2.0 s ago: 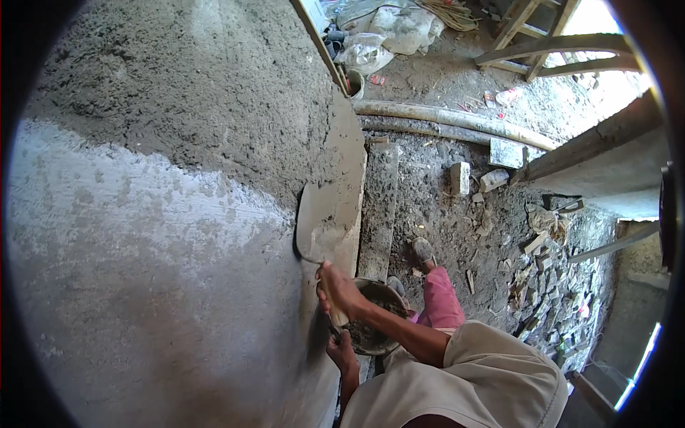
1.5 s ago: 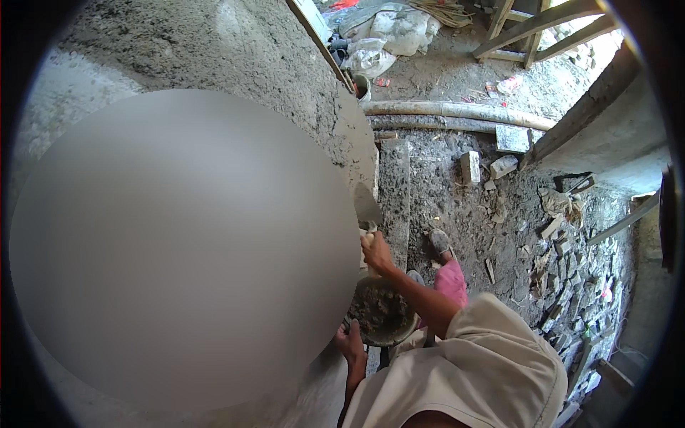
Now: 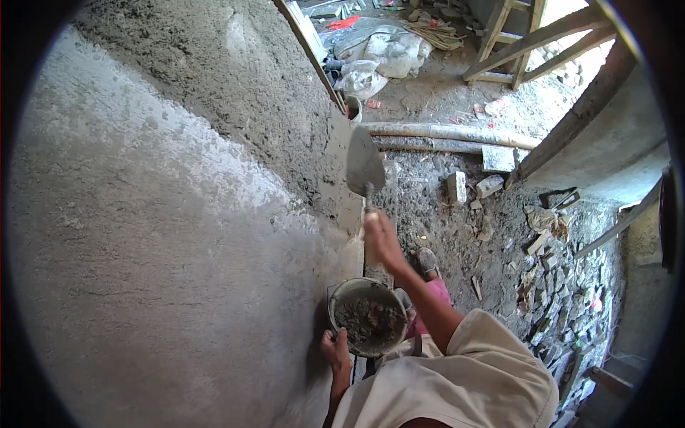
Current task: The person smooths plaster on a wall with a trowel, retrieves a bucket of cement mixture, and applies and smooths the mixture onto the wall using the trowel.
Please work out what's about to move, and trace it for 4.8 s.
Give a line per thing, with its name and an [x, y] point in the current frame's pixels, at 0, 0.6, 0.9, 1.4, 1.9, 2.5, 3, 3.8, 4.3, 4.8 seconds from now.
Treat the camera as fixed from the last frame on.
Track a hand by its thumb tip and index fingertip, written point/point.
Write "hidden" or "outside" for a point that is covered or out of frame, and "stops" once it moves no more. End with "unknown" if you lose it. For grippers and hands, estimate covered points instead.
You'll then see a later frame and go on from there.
steel trowel with wooden handle: [367, 182] [348, 261] [315, 241] [412, 290] [413, 291] [403, 298] [414, 275] [326, 183] [407, 248] [396, 265]
dark green mortar bucket: [367, 317] [372, 316] [374, 313] [374, 297] [375, 286] [403, 266] [386, 257] [377, 289] [383, 253] [372, 252]
left hand: [342, 330]/[336, 342] [351, 334]/[348, 339] [352, 324]/[344, 332] [347, 297]/[335, 310] [361, 283]/[348, 299] [368, 264]/[355, 280] [350, 267]/[347, 276] [344, 303]/[342, 308] [358, 256]/[341, 272] [356, 262]/[336, 276]
right hand: [364, 221]/[360, 223] [336, 223]/[329, 240] [328, 256]/[322, 273] [433, 317]/[432, 299] [430, 316]/[427, 304] [420, 320]/[419, 319] [431, 295]/[422, 297] [317, 254]/[327, 224] [420, 274]/[422, 258] [414, 282]/[420, 275]

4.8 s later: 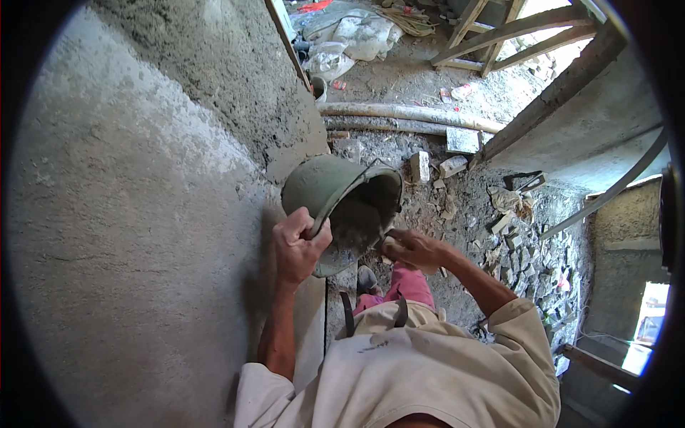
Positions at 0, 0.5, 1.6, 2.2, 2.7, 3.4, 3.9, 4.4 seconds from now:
steel trowel with wooden handle: [366, 231] [357, 250] [323, 109] [309, 121] [317, 129] hidden hidden [359, 231]
dark green mortar bucket: [342, 212] [343, 220] [347, 223] [343, 255] [343, 228] [350, 282] [336, 323] [353, 280]
left hand: [327, 222]/[307, 237] [303, 226]/[295, 240] [319, 246]/[320, 251] [322, 282]/[323, 290] [323, 260]/[324, 269] [317, 314]/[317, 316] [313, 346]/[315, 350] [301, 301]/[298, 308]
right hand: [385, 248]/[390, 242] [373, 261]/[370, 272] [335, 125]/[336, 134] [313, 124]/[303, 138] [330, 132]/[321, 150] [328, 185]/[318, 197] [302, 186]/[296, 204] [382, 270]/[373, 251]

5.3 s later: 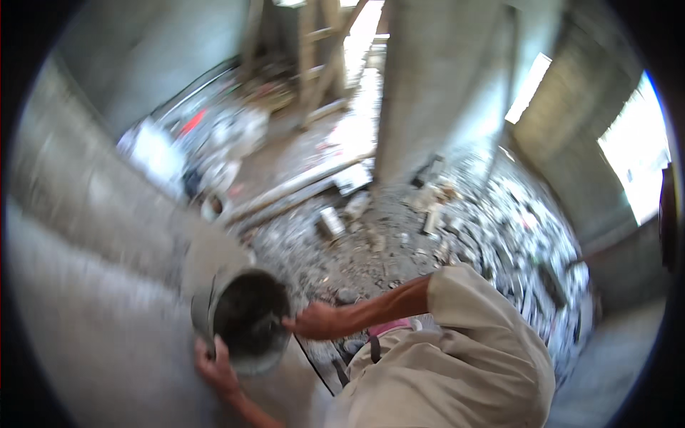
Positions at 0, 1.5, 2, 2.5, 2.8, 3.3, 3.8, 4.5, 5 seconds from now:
steel trowel with wooden handle: [270, 321] [310, 328] [289, 300] [258, 196] [203, 200] [223, 228] [195, 222] [219, 233] [193, 229]
dark green mortar bucket: [244, 318] [277, 316] [266, 294] [274, 305] [268, 290] [264, 296] [270, 299] [274, 294] [263, 283]
left hand: [219, 334]/[217, 344] [262, 319]/[249, 337] [238, 317]/[241, 325] [255, 326]/[255, 329] [250, 314]/[251, 317] [249, 319]/[250, 322] [255, 320]/[256, 326] [258, 314]/[259, 320] [249, 305]/[249, 312]
right hand: [305, 323]/[289, 308] [331, 330]/[337, 331] [312, 304]/[301, 312] [249, 226]/[255, 217] [197, 228]/[202, 223] [228, 229]/[221, 238] [202, 223]/[196, 237] [225, 234]/[228, 245] [202, 228]/[201, 243]

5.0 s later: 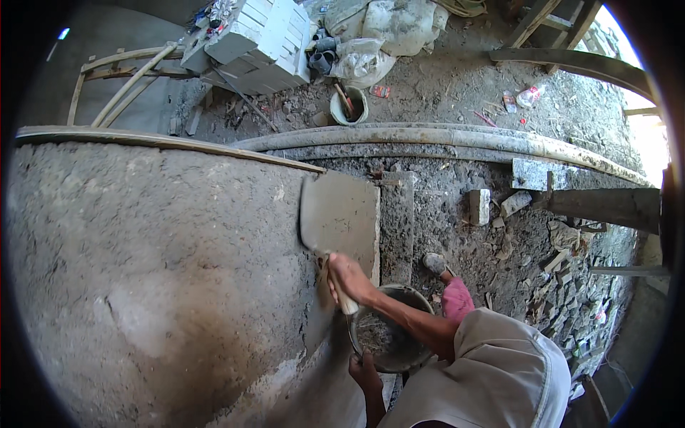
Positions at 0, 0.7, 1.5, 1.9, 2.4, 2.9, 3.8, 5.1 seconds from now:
steel trowel with wooden handle: [322, 241] [369, 328] [413, 402] [436, 427] outside [421, 418] [428, 243] [370, 211]
dark green mortar bucket: [392, 328] [398, 360] [399, 421] outside outside [396, 389] [411, 369] [406, 371]
left hand: [368, 351]/[366, 362] [377, 379]/[377, 387] [373, 421]/[361, 427] outside outside [367, 399]/[367, 397] [390, 389]/[388, 389] [390, 388]/[388, 390]
right hand: [338, 252]/[332, 268] [350, 258]/[342, 274] [436, 416]/[429, 412] outside outside outside/[429, 418] [435, 266]/[430, 253] [375, 211]/[366, 221]

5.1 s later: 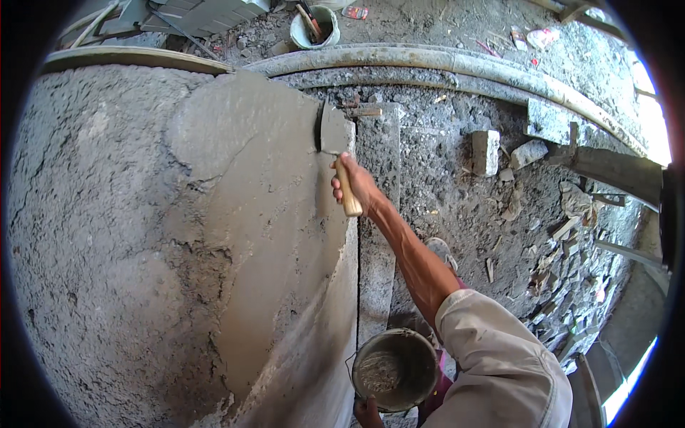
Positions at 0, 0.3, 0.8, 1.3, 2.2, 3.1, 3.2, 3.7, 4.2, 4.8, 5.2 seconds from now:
steel trowel with wooden handle: [337, 152] [311, 175] [337, 180] [362, 267] [414, 366] [411, 190] [396, 173] [382, 215] [380, 225] [389, 269] [387, 342]
dark green mortar bucket: [395, 370] [398, 365] [395, 367] [388, 379] [392, 400] [396, 318] [391, 312] [386, 307] [388, 308] [392, 324] [369, 369]
left hand: [375, 392]/[373, 394] [374, 387]/[374, 391] [373, 397]/[373, 403] [372, 406]/[372, 408] [366, 416]/[366, 416] [387, 341]/[390, 340] [386, 332]/[389, 332] [377, 324]/[379, 323] [377, 327]/[378, 326] [386, 337]/[385, 337] [360, 389]/[360, 388]
right hand: [346, 152]/[331, 168] [322, 189]/[315, 206] [345, 188]/[335, 204] [360, 254]/[355, 262] [409, 363]/[408, 360] [422, 207]/[423, 197] [411, 188]/[410, 179] [402, 227]/[399, 217] [377, 242]/[379, 236] [405, 278]/[400, 277] [409, 369]/[398, 347]

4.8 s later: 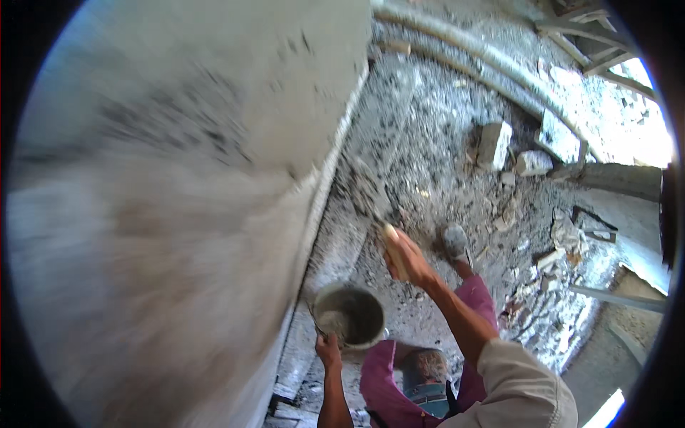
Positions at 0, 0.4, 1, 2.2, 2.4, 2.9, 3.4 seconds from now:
steel trowel with wooden handle: [379, 217] [474, 203] hidden hidden hidden [612, 338] hidden
dark green mortar bucket: [348, 316] [311, 366] [289, 407] outside outside outside [301, 427]
left hand: [337, 330]/[334, 332] [291, 393]/[290, 391] [267, 423]/[265, 421] outside outside outside outside
right hand: [400, 233]/[390, 236] [501, 315]/[460, 266] [587, 409]/[622, 339] unknown

